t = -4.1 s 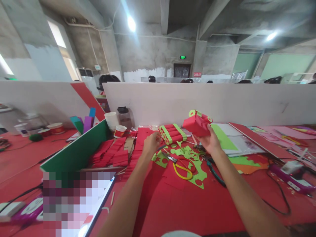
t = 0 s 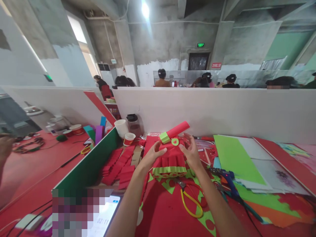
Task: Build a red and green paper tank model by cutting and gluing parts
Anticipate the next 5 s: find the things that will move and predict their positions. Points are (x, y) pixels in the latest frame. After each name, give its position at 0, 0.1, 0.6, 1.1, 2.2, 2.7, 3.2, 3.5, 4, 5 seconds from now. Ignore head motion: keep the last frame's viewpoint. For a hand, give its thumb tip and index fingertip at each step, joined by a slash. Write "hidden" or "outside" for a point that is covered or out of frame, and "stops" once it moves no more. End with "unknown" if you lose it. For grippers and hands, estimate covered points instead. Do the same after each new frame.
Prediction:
red paper tank turret with barrel: (172, 140) (173, 138) (173, 141) (185, 141) (167, 127) (166, 130) stops
blue hot glue gun: (227, 176) (227, 176) (227, 176) hidden (224, 175) (230, 154) (192, 135) (195, 141) (193, 141) (192, 139)
left hand: (168, 149)/(166, 140) (168, 145)/(167, 137) (163, 134)/(162, 131) (168, 141)/(173, 134) (159, 131)/(166, 134) (158, 133)/(164, 137) (157, 135)/(163, 137) stops
right hand: (180, 145)/(184, 134) (181, 143)/(185, 134) (183, 142)/(187, 135) (195, 141)/(196, 132) (222, 182)/(232, 191) (220, 163)/(223, 171) (188, 143)/(186, 140) (188, 144)/(189, 144) stops

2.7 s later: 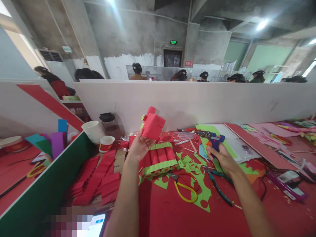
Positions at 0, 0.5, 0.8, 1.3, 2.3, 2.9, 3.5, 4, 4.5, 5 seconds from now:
blue hot glue gun: (213, 138) (180, 126) (183, 132) (181, 132) (180, 131) (166, 143) (173, 138) (180, 131) (165, 142) (181, 130)
left hand: (144, 130)/(151, 133) (142, 132)/(150, 134) (142, 132)/(152, 134) (142, 131)/(154, 136) (141, 131)/(152, 134) (142, 130)/(152, 136) (136, 130)/(145, 136) (145, 130)/(155, 136) (142, 130)/(148, 138) (143, 130)/(153, 135)
right hand: (207, 147)/(209, 154) (178, 134)/(174, 133) (178, 136)/(178, 136) (176, 135)/(179, 138) (176, 134)/(179, 137) (162, 147)/(169, 147) (169, 142)/(172, 142) (174, 135)/(178, 137) (162, 148)/(169, 148) (176, 133)/(181, 136)

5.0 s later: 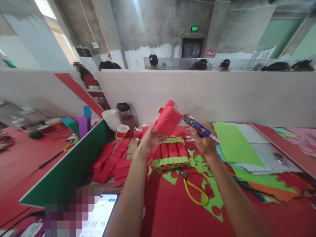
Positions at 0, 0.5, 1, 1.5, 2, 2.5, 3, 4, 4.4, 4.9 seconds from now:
red paper tank turret with barrel: (167, 119) (164, 117) (166, 118) (167, 118) (165, 117) (167, 118) (165, 117) (166, 117) (160, 114) (160, 114)
blue hot glue gun: (197, 126) (184, 134) (194, 128) (188, 131) (192, 130) (190, 130) (187, 134) (194, 130) (183, 136) (213, 129)
left hand: (155, 122)/(166, 128) (152, 120)/(162, 127) (155, 122)/(164, 128) (155, 121)/(165, 128) (153, 121)/(163, 128) (155, 121)/(166, 126) (153, 120)/(164, 125) (154, 121)/(166, 125) (149, 119)/(161, 123) (149, 120)/(160, 122)
right hand: (192, 128)/(196, 133) (179, 137)/(186, 140) (189, 131)/(192, 133) (182, 135)/(188, 138) (186, 133)/(189, 135) (184, 133)/(190, 137) (182, 138)/(186, 140) (186, 132)/(191, 135) (177, 141)/(183, 142) (204, 142)/(207, 143)

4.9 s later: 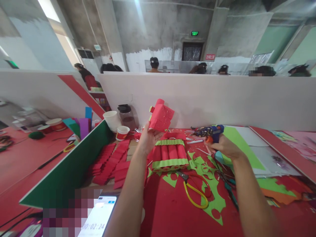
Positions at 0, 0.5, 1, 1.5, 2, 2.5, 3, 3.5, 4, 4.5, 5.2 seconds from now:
red paper tank turret with barrel: (161, 117) (164, 118) (170, 119) (173, 119) (174, 119) (164, 113) (168, 120) (167, 139) (165, 146) stops
blue hot glue gun: (212, 132) (219, 145) (219, 148) (219, 151) stops
left hand: (150, 121)/(161, 124) (153, 122)/(162, 126) (158, 122)/(167, 127) (161, 121)/(172, 129) (161, 121)/(172, 129) (151, 118)/(163, 120) (160, 128)/(160, 125) (160, 150)/(158, 136) (158, 158)/(157, 141) (159, 161)/(159, 144) (157, 161)/(156, 143)
right hand: (204, 144)/(206, 145) (217, 155)/(224, 155) (193, 137)/(194, 134) (177, 137)/(178, 136) (180, 137)/(179, 137) (196, 136)/(195, 137) (205, 149)/(205, 152) (203, 150)/(204, 153) (203, 152)/(203, 155) (201, 151)/(202, 155) (196, 144)/(191, 139)

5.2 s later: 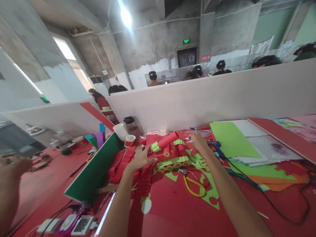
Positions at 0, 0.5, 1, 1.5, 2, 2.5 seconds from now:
right hand: (193, 142)/(189, 138) (178, 145)/(175, 139) (178, 144)/(177, 140) stops

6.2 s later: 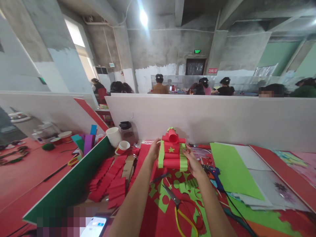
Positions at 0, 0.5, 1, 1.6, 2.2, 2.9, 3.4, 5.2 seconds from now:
red paper tank turret with barrel: (171, 137) (166, 142) (166, 145) (166, 149) (166, 148) (162, 152) (163, 152) (163, 150)
red paper tank base with green tracks: (172, 157) (171, 157) (173, 154) (168, 157) (168, 157) (165, 168) stops
left hand: (162, 138)/(165, 140) (160, 148)/(159, 139) (158, 151)/(158, 143) (154, 151)/(157, 147) (154, 150)/(157, 146) (154, 154)/(155, 152) (156, 154)/(156, 151) (155, 150)/(156, 149)
right hand: (183, 150)/(185, 143) (180, 152)/(186, 141) (181, 153)/(188, 140) (179, 154)/(184, 142) (179, 154)/(182, 143) (175, 160)/(174, 153) (175, 155)/(175, 148) (173, 153)/(173, 149)

